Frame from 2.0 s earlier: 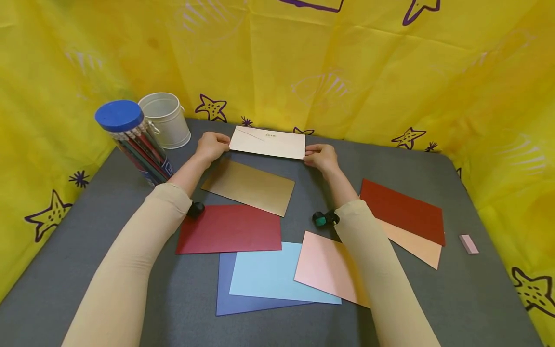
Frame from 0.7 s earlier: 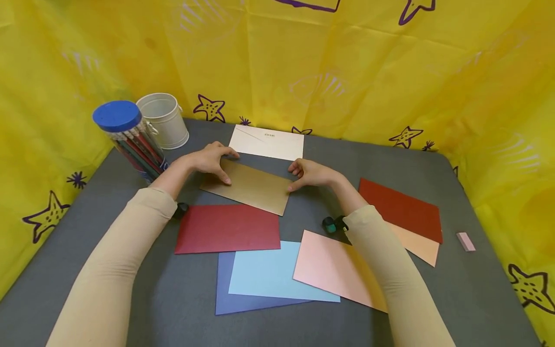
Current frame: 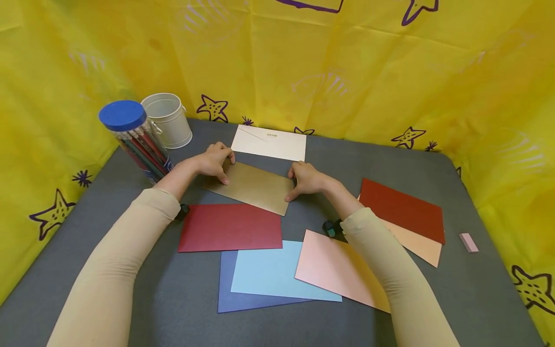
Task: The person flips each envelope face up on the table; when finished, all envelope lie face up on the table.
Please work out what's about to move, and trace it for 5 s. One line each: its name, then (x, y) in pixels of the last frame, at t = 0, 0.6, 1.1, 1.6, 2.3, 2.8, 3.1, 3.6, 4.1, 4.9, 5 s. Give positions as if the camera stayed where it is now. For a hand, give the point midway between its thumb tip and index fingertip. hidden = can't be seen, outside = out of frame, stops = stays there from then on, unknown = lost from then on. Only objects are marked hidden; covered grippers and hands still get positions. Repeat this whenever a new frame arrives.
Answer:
gold envelope: (249, 187) (253, 184) (262, 169) (274, 156) (275, 146) (272, 142) (270, 149) (267, 156) (265, 159) stops
left hand: (226, 172) (228, 167) (232, 152) (233, 146) (230, 136) (227, 135) (227, 139) (225, 149) stops
right hand: (285, 189) (289, 185) (301, 165) (312, 153) (315, 146) (314, 145) (308, 151) (305, 158) (300, 165) stops

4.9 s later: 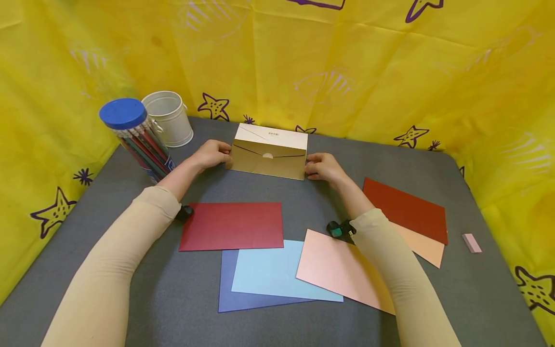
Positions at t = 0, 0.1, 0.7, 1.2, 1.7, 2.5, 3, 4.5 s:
crimson envelope: (232, 227) (232, 227) (232, 227) (233, 227) (234, 226) (272, 196) (290, 181) (284, 158)
left hand: (226, 153) (227, 150) (253, 191) (252, 212) (252, 210) (243, 188) (243, 170) (236, 149)
right hand: (303, 163) (302, 163) (279, 195) (274, 215) (274, 210) (313, 180) (332, 170) (328, 153)

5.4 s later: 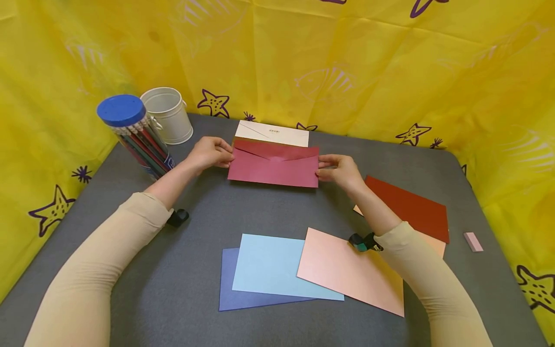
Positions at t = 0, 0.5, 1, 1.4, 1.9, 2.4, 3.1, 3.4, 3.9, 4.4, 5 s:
crimson envelope: (275, 164) (267, 173) stops
pink envelope: (351, 270) (351, 270) (351, 270) (351, 270) (351, 270) (351, 270) (351, 270) (351, 270) (349, 258) (344, 234) (324, 198)
left hand: (230, 155) (223, 162) (222, 165) (223, 163) (255, 165) (303, 199) (310, 242) (307, 244) (305, 235) (304, 210) (288, 178)
right hand: (314, 165) (306, 172) (302, 177) (303, 176) (320, 181) (359, 194) (348, 249) (347, 254) (344, 241) (342, 214) (345, 187)

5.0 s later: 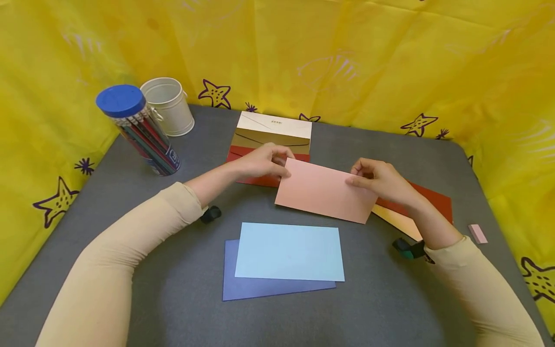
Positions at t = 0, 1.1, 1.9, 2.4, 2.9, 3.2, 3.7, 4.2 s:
pink envelope: (327, 191) (305, 156) (284, 170) (270, 181) (263, 186) (263, 187) (264, 188) (254, 184)
left hand: (290, 170) (259, 142) (244, 159) (230, 164) (224, 168) (225, 170) (225, 173) (236, 157)
right hand: (348, 180) (348, 156) (329, 168) (316, 176) (306, 181) (306, 182) (306, 181) (318, 173)

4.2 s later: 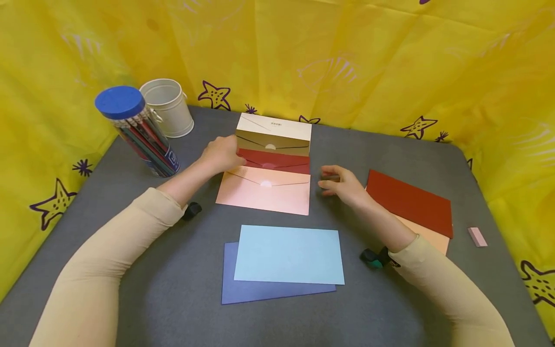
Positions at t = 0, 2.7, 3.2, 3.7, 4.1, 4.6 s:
dark red envelope: (408, 202) (406, 188) (389, 172) (376, 156) (368, 144) (365, 137)
left hand: (236, 159) (366, 159) (348, 151) (334, 139) (325, 133) (325, 132)
right hand: (318, 175) (446, 183) unknown

